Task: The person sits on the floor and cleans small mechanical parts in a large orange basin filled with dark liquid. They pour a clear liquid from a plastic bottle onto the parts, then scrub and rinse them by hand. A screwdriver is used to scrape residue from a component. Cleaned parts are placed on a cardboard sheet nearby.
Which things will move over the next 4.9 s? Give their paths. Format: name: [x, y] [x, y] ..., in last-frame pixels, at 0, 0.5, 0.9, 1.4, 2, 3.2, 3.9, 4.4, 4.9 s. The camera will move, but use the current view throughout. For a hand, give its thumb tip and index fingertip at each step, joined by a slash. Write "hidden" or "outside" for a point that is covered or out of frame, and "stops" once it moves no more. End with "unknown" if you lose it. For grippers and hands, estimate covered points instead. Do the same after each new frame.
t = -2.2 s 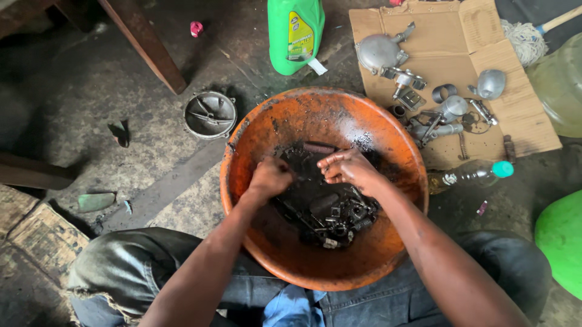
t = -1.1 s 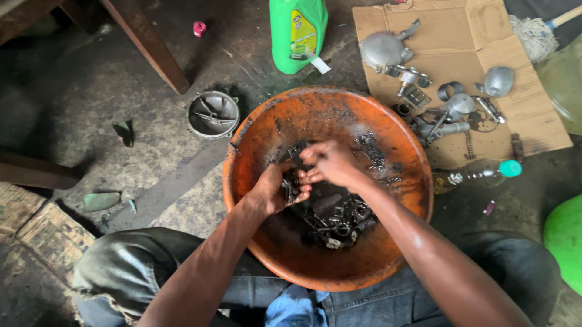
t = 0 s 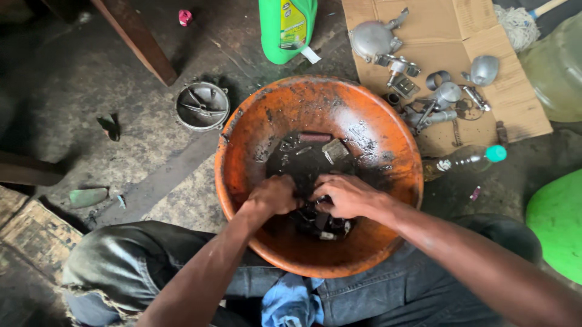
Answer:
handful of small bolts and nuts: hidden hidden hidden hidden [286, 172] [270, 161] [272, 164] stops
left hand: [297, 204]/[288, 186] [300, 217]/[304, 204] [274, 200]/[280, 192] [270, 177]/[274, 164] [279, 136]/[296, 157] [260, 128]/[273, 147] [266, 130]/[275, 151] [266, 139]/[277, 152] [268, 140]/[278, 155]
right hand: [322, 207]/[314, 202] [333, 216]/[319, 206] [341, 206]/[327, 199] [341, 208]/[338, 205] [335, 156]/[329, 154] [345, 207]/[329, 192] [360, 193]/[347, 184] [359, 187]/[340, 176] [342, 176]/[336, 173]

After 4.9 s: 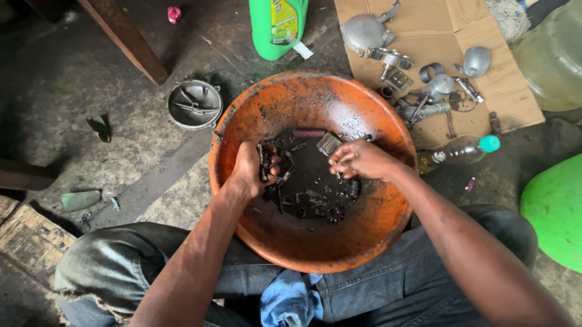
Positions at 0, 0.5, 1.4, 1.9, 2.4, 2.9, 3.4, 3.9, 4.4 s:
handful of small bolts and nuts: [266, 163] [266, 163] [263, 157] [250, 152] [252, 153] [251, 155] [254, 150] [258, 155] [257, 155]
short wire with blue connector: hidden hidden hidden hidden hidden [280, 180] [312, 147] [251, 55] [227, 47]
left hand: [259, 136]/[270, 150] [259, 137]/[270, 149] [251, 134]/[268, 143] [236, 128]/[254, 137] [238, 130]/[256, 138] [240, 129]/[254, 138] [241, 126]/[256, 136] [247, 125]/[261, 140] [245, 131]/[263, 142]
right hand: [336, 170]/[329, 167] [352, 159]/[341, 148] [336, 181]/[328, 172] [323, 194]/[311, 188] [298, 187]/[287, 175] [312, 174]/[301, 173] [336, 161]/[329, 162] [311, 72]/[306, 70] [299, 167]/[303, 144]

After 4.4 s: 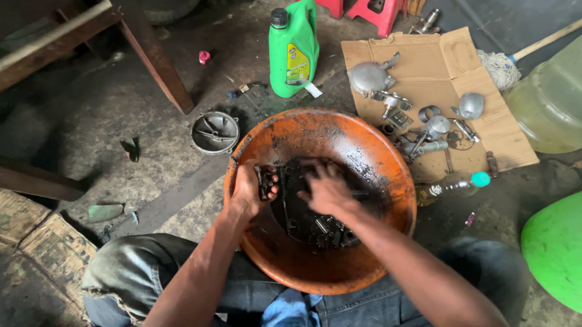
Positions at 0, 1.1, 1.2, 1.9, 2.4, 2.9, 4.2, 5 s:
handful of small bolts and nuts: [266, 182] [273, 175] [278, 178] [279, 187] stops
left hand: [256, 160]/[272, 170] [288, 178]/[275, 179] [284, 160]/[285, 178] [278, 158]/[287, 179] stops
right hand: [303, 195]/[307, 174] [366, 187]/[339, 184] [360, 196]/[336, 186] [362, 212]/[349, 210] [365, 210]/[363, 216] [351, 227]/[344, 222] [359, 180]/[350, 176] [337, 208]/[336, 208]

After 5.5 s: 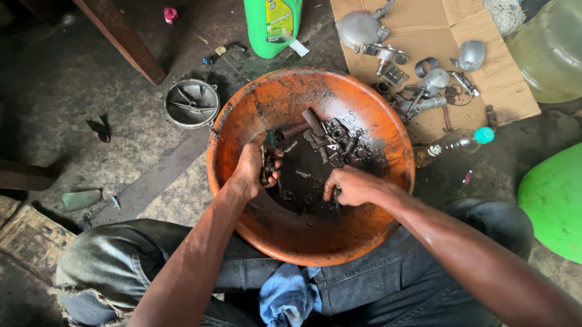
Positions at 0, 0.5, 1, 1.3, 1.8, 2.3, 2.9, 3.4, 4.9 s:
handful of small bolts and nuts: [268, 164] [268, 167] [269, 167] [269, 166] [269, 167] [281, 170] [267, 161] stops
left hand: [261, 132]/[277, 156] [261, 133]/[277, 157] [263, 133]/[277, 158] [262, 132]/[277, 157] [263, 133]/[278, 157] [272, 142]/[294, 157] [264, 133]/[277, 146] [254, 133]/[268, 142] [256, 136]/[270, 148]
right hand: [341, 199]/[323, 199] [333, 211]/[310, 211] [333, 219]/[315, 214] [332, 192]/[320, 186] [342, 184]/[336, 179] [305, 159]/[297, 151] [307, 207]/[302, 179] [352, 174]/[335, 155] [329, 151]/[326, 140]

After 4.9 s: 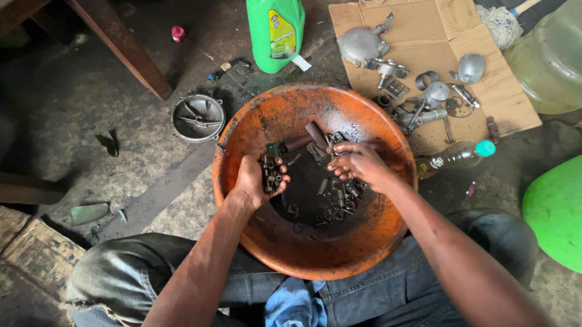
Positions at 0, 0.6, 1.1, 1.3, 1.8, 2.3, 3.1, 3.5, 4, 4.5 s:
left hand: [262, 149]/[276, 161] [264, 147]/[278, 159] [269, 150]/[284, 165] [267, 149]/[283, 165] [267, 149]/[283, 165] [266, 150]/[283, 166] [267, 150]/[283, 167] [268, 150]/[286, 166] [272, 153]/[292, 163] [272, 150]/[294, 157]
right hand: [335, 163]/[331, 152] [327, 203]/[322, 199] [317, 177]/[310, 168] [315, 155]/[317, 172] [318, 156]/[321, 170] [328, 155]/[324, 165] [327, 155]/[334, 166] [342, 131]/[320, 163] [326, 136]/[323, 138] [338, 169]/[343, 149]

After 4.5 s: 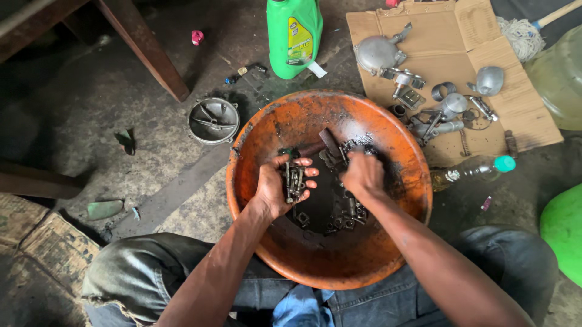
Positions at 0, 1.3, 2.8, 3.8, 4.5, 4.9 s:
handful of small bolts and nuts: [294, 182] [269, 175] [325, 171] [322, 166] [327, 169] [324, 158]
long pale metal bolt: hidden hidden hidden hidden [324, 140] [303, 136]
left hand: [285, 155]/[307, 162] [263, 149]/[271, 162] [314, 153]/[331, 151] [312, 140]/[330, 148] [312, 151]/[326, 148] [307, 147]/[322, 143]
right hand: [350, 175]/[355, 156] [307, 220]/[308, 214] [328, 153]/[324, 142] [331, 147]/[320, 146] [340, 146]/[331, 134] [329, 173]/[327, 146]

